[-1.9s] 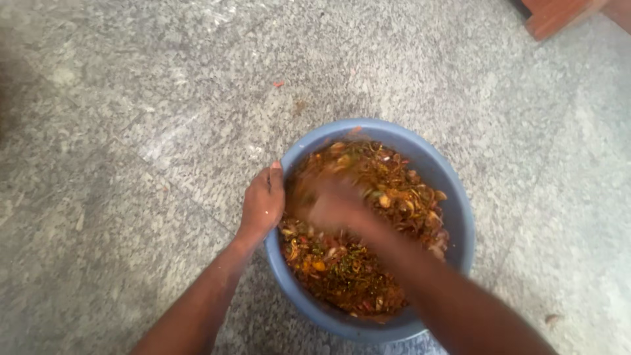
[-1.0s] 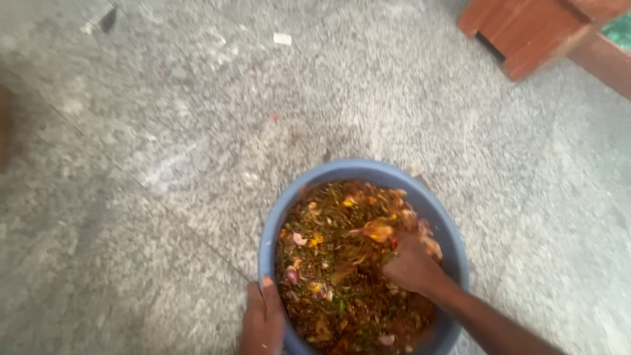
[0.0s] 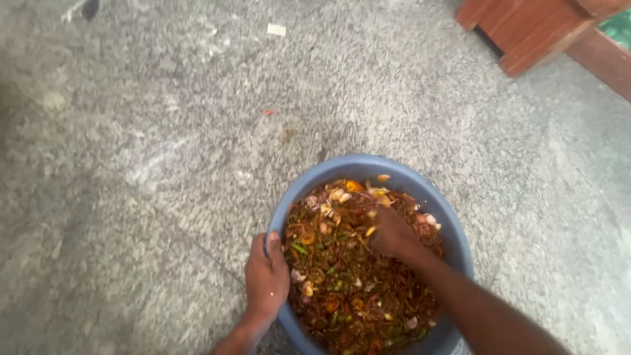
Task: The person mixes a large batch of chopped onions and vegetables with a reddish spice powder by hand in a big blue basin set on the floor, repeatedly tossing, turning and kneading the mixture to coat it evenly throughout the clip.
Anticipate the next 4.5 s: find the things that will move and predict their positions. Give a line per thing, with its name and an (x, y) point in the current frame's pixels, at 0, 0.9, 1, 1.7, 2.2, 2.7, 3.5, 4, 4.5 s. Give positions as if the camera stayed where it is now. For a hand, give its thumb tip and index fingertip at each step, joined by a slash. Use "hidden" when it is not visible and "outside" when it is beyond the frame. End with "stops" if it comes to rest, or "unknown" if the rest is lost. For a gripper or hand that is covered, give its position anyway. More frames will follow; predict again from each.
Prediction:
large blue plastic basin: (370, 262) (372, 280) (372, 280) (375, 274) (379, 277) (377, 278) (379, 274) (377, 278) (369, 282)
spiced chopped onion and vegetable mixture: (363, 266) (365, 281) (361, 282) (369, 274) (373, 284) (371, 282) (370, 282) (370, 280) (365, 283)
left hand: (272, 234)/(276, 243) (286, 218)/(286, 225) (283, 218)/(283, 220) (286, 219)/(286, 227) (294, 215)/(291, 222) (289, 220)/(291, 229) (290, 222)/(290, 229) (288, 222)/(288, 230) (275, 302)/(278, 310)
right hand: (374, 242)/(373, 216) (354, 215)/(368, 205) (354, 251)/(363, 221) (373, 209)/(376, 197) (382, 318)/(380, 262) (397, 247)/(397, 236) (361, 319)/(353, 258) (388, 244)/(389, 237) (393, 254)/(424, 225)

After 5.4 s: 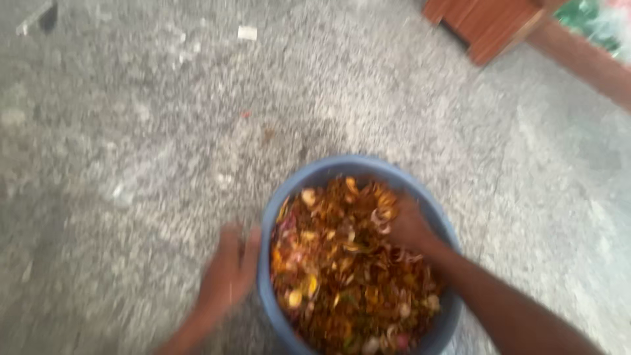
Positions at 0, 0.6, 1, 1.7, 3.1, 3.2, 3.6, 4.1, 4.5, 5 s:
large blue plastic basin: (360, 263) (366, 278) (369, 279) (369, 273) stops
spiced chopped onion and vegetable mixture: (355, 266) (359, 281) (359, 286) (359, 284) (356, 283) (355, 288) (364, 286) (363, 280) (356, 287) (361, 282)
left hand: (251, 233)/(249, 235) (266, 255)/(274, 274) (265, 254)/(273, 276) (266, 251)/(269, 272) (270, 247)/(273, 271) stops
right hand: (377, 225)/(378, 212) (367, 210)/(370, 201) (349, 322)/(369, 275) (328, 209)/(329, 200) (324, 206)/(332, 204) (301, 237)/(308, 217) (364, 276)/(367, 257) (400, 228)/(394, 225) (312, 209)/(310, 216) (365, 254)/(369, 243)

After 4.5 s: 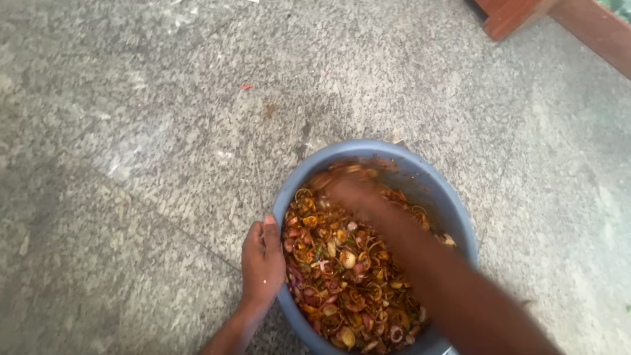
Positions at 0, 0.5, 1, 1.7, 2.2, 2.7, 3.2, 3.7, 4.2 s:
large blue plastic basin: (374, 251) (373, 248) (373, 248) (374, 251) (372, 250) (360, 252) (357, 254) (365, 257) (370, 239)
spiced chopped onion and vegetable mixture: (361, 262) (365, 258) (368, 251) (366, 255) (364, 255) (359, 251) (356, 253) (362, 267) (375, 245)
left hand: (270, 219)/(278, 242) (271, 220)/(277, 242) (275, 220)/(278, 240) (285, 197)/(279, 211) (323, 157)/(314, 164) (263, 267)/(263, 281) (287, 178)/(277, 178) (274, 233)/(270, 251) (282, 227)/(277, 243)
right hand: (317, 181)/(314, 189) (369, 230)/(374, 219) (403, 232)/(409, 203) (376, 264)/(371, 249) (340, 202)/(341, 184) (357, 271)/(333, 229) (383, 223)/(383, 213) (321, 211)/(335, 214) (359, 263)/(357, 244)

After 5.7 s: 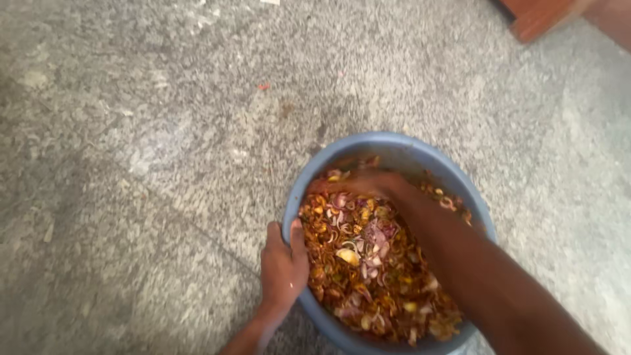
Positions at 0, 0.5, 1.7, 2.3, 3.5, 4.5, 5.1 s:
large blue plastic basin: (388, 247) (387, 247) (390, 247) (390, 243) (400, 226) (400, 226) (412, 251)
spiced chopped onion and vegetable mixture: (381, 256) (388, 255) (389, 250) (387, 245) (417, 301) (418, 244) (396, 252)
right hand: (326, 185)/(334, 186) (384, 243)/(371, 225) (391, 238)/(392, 225) (413, 218)/(409, 207) (438, 242)/(420, 208) (485, 249)/(484, 223) (381, 211)/(398, 188)

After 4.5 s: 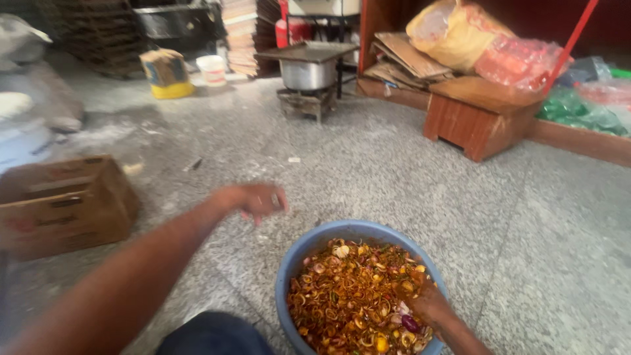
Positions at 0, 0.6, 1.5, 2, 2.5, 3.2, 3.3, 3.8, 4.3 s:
large blue plastic basin: (362, 301) (364, 315) (352, 324) (353, 331) (354, 321) stops
spiced chopped onion and vegetable mixture: (360, 301) (345, 312) (342, 328) (358, 345) (352, 322) (348, 331) (354, 327) (355, 328) (361, 327)
left hand: (289, 210)/(287, 207) (284, 247)/(284, 246) (267, 262)/(264, 276) (268, 258)/(264, 270) (270, 257)/(270, 267) stops
right hand: (401, 289)/(411, 276) (317, 263)/(342, 256) (311, 265)/(327, 263) (345, 320)/(335, 284) (358, 272)/(368, 273) (319, 321)/(336, 311) (336, 347)/(347, 329) (368, 286)/(369, 282) (364, 276)/(378, 281)

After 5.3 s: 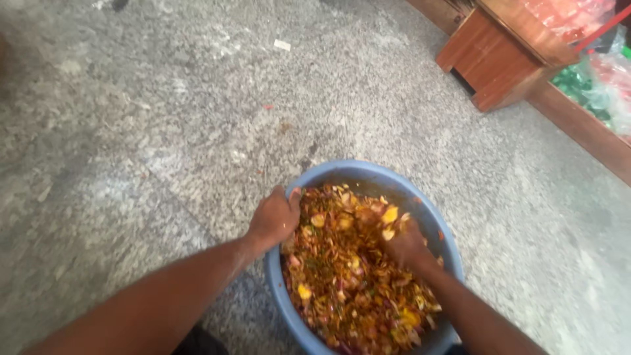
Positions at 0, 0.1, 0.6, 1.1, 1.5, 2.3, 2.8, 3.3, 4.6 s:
spiced chopped onion and vegetable mixture: (359, 268) (359, 268) (353, 270) (359, 270) (356, 271) (356, 281) (348, 265) (351, 267) (344, 269)
left hand: (297, 189)/(284, 199) (298, 189)/(283, 198) (287, 173)/(297, 189) (299, 184)/(281, 184) (288, 216)/(267, 209) (296, 216)/(270, 212) (279, 247)/(263, 261) (281, 230)/(256, 224) (295, 221)/(270, 239)
right hand: (369, 235)/(375, 218) (379, 231)/(385, 214) (324, 180)/(320, 184) (349, 271)/(352, 238) (382, 233)/(379, 219) (339, 290)/(354, 250) (347, 260)/(349, 243) (370, 209)/(369, 198) (325, 202)/(329, 205)

